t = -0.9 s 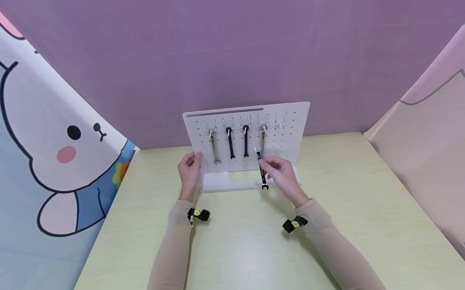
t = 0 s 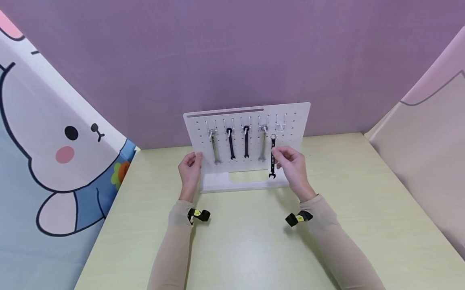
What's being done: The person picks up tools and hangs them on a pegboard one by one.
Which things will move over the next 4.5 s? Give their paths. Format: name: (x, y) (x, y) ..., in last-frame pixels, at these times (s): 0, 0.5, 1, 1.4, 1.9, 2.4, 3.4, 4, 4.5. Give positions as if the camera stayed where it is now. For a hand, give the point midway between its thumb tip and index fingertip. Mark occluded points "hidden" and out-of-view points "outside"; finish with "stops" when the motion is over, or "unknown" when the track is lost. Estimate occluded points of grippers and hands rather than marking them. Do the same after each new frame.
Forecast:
silver combination wrench: (273, 157) (279, 152) (281, 150) (281, 150) (281, 148) (281, 146) (279, 142) stops
right hand: (271, 151) (278, 145) (280, 143) (281, 142) (280, 140) stops

